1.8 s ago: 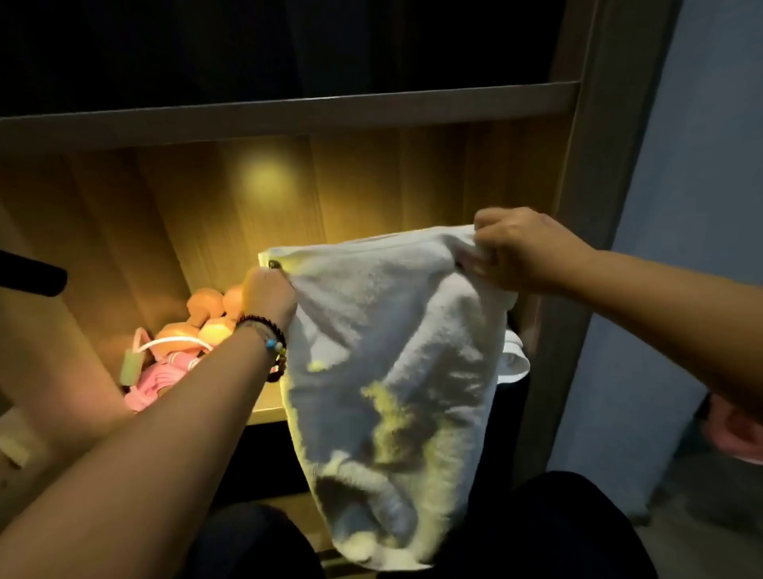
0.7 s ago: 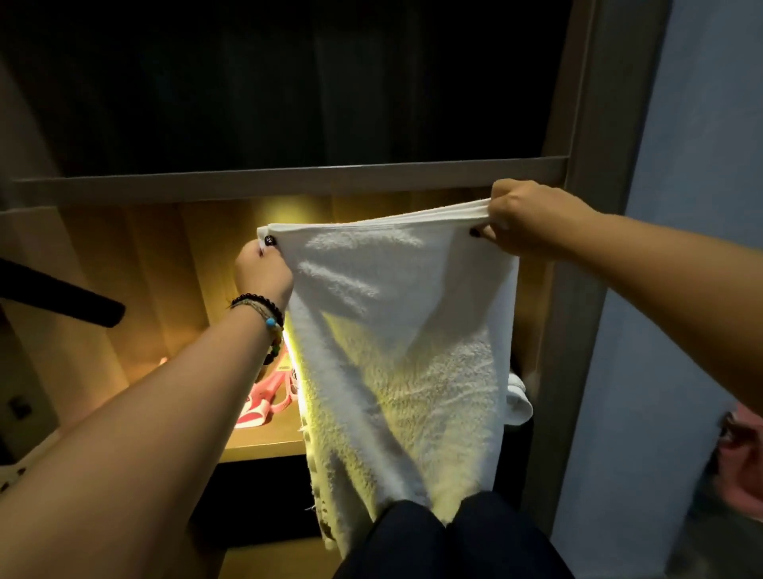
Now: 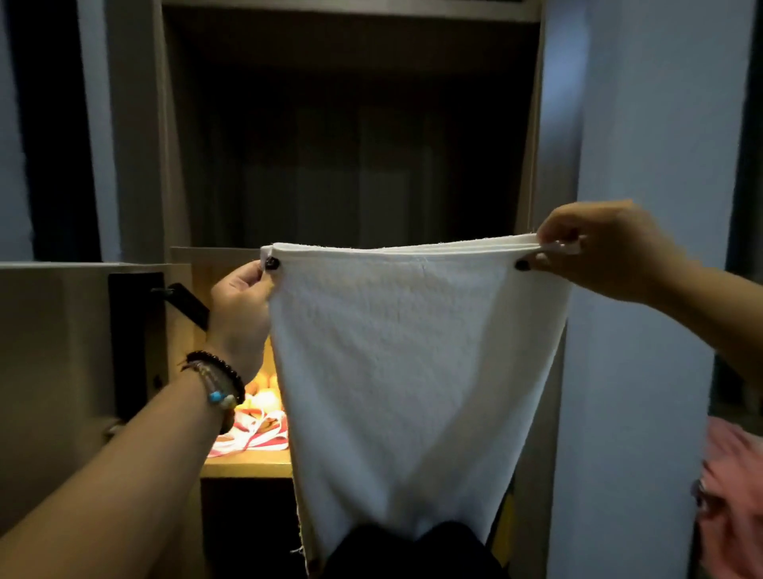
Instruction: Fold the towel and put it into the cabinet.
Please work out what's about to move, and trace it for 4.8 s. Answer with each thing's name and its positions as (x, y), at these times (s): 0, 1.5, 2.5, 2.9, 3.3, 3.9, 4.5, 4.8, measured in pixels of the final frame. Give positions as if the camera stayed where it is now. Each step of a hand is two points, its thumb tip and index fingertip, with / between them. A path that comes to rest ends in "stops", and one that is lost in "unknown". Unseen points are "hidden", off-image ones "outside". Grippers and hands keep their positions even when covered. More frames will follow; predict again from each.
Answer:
white towel: (411, 382) outside outside outside outside (444, 547) (433, 492) (444, 533)
left hand: (280, 261)/(301, 269) (360, 527)/(355, 548) (455, 556)/(445, 538) (352, 476)/(355, 488) (387, 500)/(376, 526) (389, 466)/(380, 447) (411, 437)/(407, 484) (440, 486)/(441, 506)
right hand: (525, 270)/(543, 250) (490, 522)/(511, 561) (431, 449)/(434, 449) (428, 529)/(459, 486) (426, 516)/(435, 492) (482, 461)/(462, 462) (438, 427)/(438, 437) (432, 471)/(443, 471)

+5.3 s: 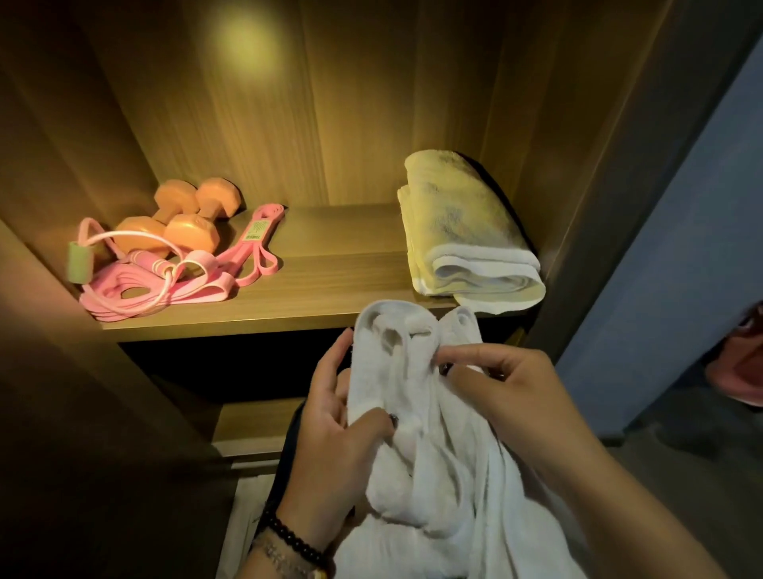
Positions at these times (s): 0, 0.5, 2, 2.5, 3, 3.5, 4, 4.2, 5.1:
white towel: (441, 466) (437, 465) (464, 446) (448, 420) (442, 420) (436, 442) (459, 451) (458, 443) (468, 389)
left hand: (396, 425)/(361, 332) (375, 432)/(403, 358) (400, 344)/(424, 338) (422, 287)/(439, 308) (459, 307)/(461, 297) (450, 325)/(414, 355) (463, 368)/(462, 327) (456, 348)/(452, 322) (423, 266)/(457, 253)
right hand: (446, 368)/(427, 355) (418, 348)/(415, 357) (472, 324)/(472, 327) (481, 325)/(481, 266) (472, 337)/(520, 299) (446, 384)/(467, 353) (457, 336)/(455, 330) (456, 328)/(456, 320) (508, 381)/(498, 343)

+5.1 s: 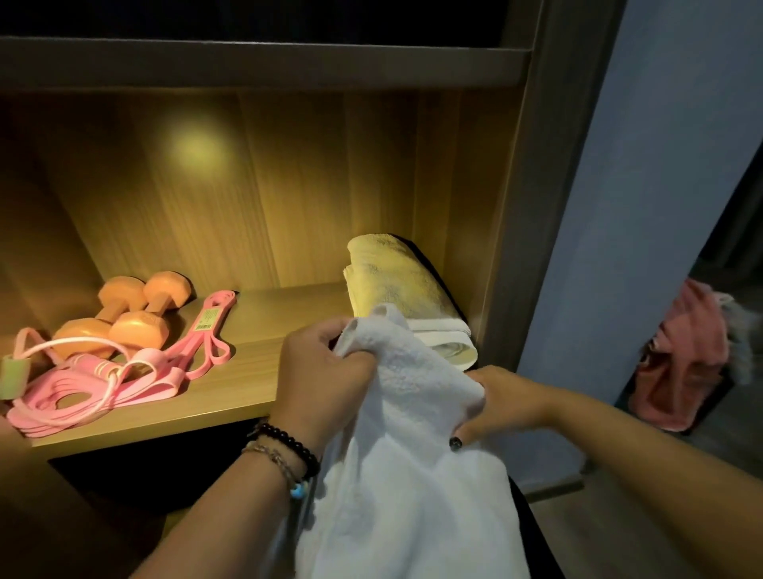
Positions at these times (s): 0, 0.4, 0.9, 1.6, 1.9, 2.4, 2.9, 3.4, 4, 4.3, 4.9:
white towel: (411, 460) (327, 348) (304, 404) (290, 461) (297, 456) (285, 448) (287, 449) (276, 441) (278, 444) (273, 437) (271, 442)
left hand: (360, 353)/(385, 343) (188, 290)/(200, 251) (96, 290)/(103, 268) (199, 410)/(188, 421) (197, 508)/(190, 500) (140, 509)/(164, 486) (190, 540)/(189, 525) (177, 536)/(201, 493) (193, 523)/(183, 504) (201, 552)/(208, 496) (228, 501)/(221, 476)
right hand: (449, 445)/(437, 410) (445, 303)/(457, 283) (436, 257)/(428, 250) (331, 361)/(317, 326) (283, 477)/(267, 459) (231, 526)/(223, 517) (276, 448)/(283, 478) (231, 522)/(226, 497) (271, 429)/(283, 470) (190, 546)/(195, 482) (290, 361)/(308, 381)

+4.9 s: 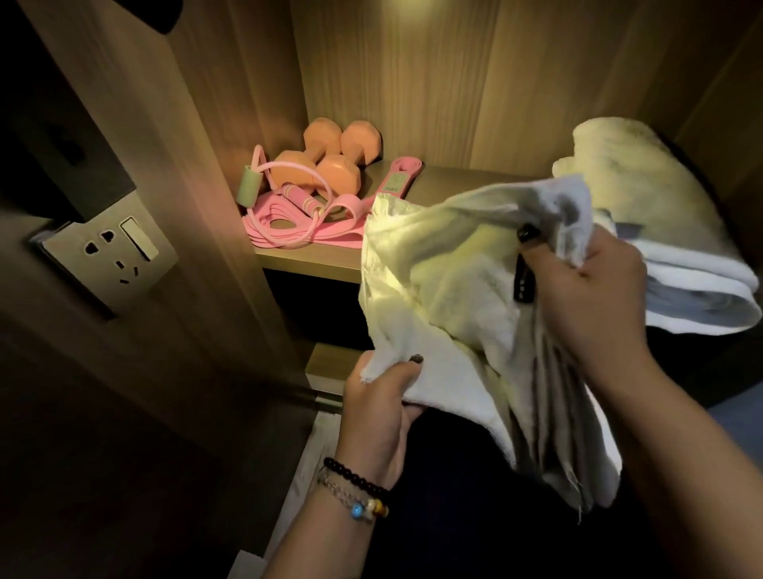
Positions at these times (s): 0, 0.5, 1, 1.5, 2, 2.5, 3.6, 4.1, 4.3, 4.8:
white towel: (483, 328) (478, 340) (483, 342) (480, 338) (462, 338) (470, 355) (467, 324) (482, 335) (480, 367) (497, 343)
left hand: (419, 365)/(414, 338) (354, 374)/(362, 352) (332, 402)/(348, 393) (354, 404)/(343, 398) (328, 409)/(331, 417) (333, 441)/(332, 407) (337, 277)/(355, 281) (383, 354)/(399, 370) (384, 377)/(401, 379) (406, 301)/(414, 285)
right hand: (539, 244)/(560, 277) (473, 311)/(485, 333) (478, 321)/(490, 348) (476, 310)/(489, 344) (543, 258)/(560, 291) (354, 439)/(348, 387) (603, 289)/(582, 296) (600, 377)/(586, 373) (601, 394)/(578, 393) (572, 293)/(571, 261)

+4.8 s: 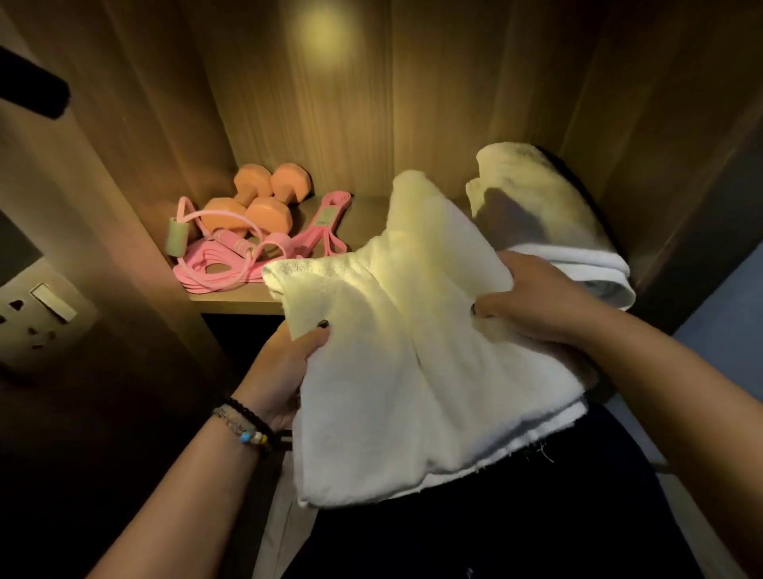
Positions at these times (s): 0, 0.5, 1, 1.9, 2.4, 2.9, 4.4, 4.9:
white towel: (417, 352) (364, 343) (413, 327) (557, 167) (535, 208) (532, 210) (549, 195) (547, 194)
left hand: (332, 327)/(340, 310) (342, 297)/(373, 302) (383, 330)/(397, 306) (531, 142)/(526, 154) (509, 178)/(490, 193) (543, 212)/(537, 222) (548, 248)/(547, 218) (551, 210)/(553, 205)
right hand: (469, 299)/(468, 271) (375, 388)/(362, 314) (450, 347)/(476, 299) (612, 196)/(623, 162) (557, 121)/(544, 98) (539, 152)/(530, 135) (555, 186)/(554, 162) (559, 204)/(553, 199)

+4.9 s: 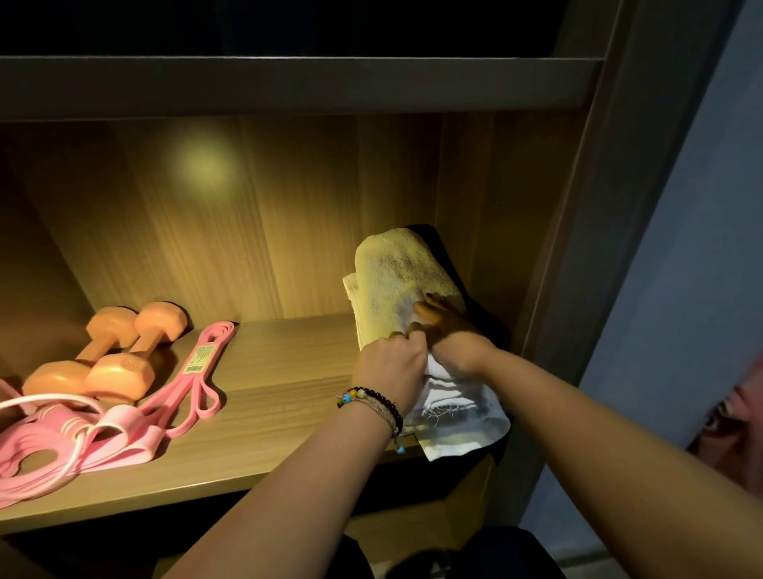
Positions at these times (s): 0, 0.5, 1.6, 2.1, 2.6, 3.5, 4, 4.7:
left hand: (412, 350)/(414, 344) (390, 364)/(401, 344) (413, 501)/(427, 411) (650, 486)/(673, 398) (724, 397)/(751, 357) outside outside outside
right hand: (424, 335)/(422, 326) (442, 375)/(430, 350) (549, 550)/(538, 447) outside outside outside outside outside

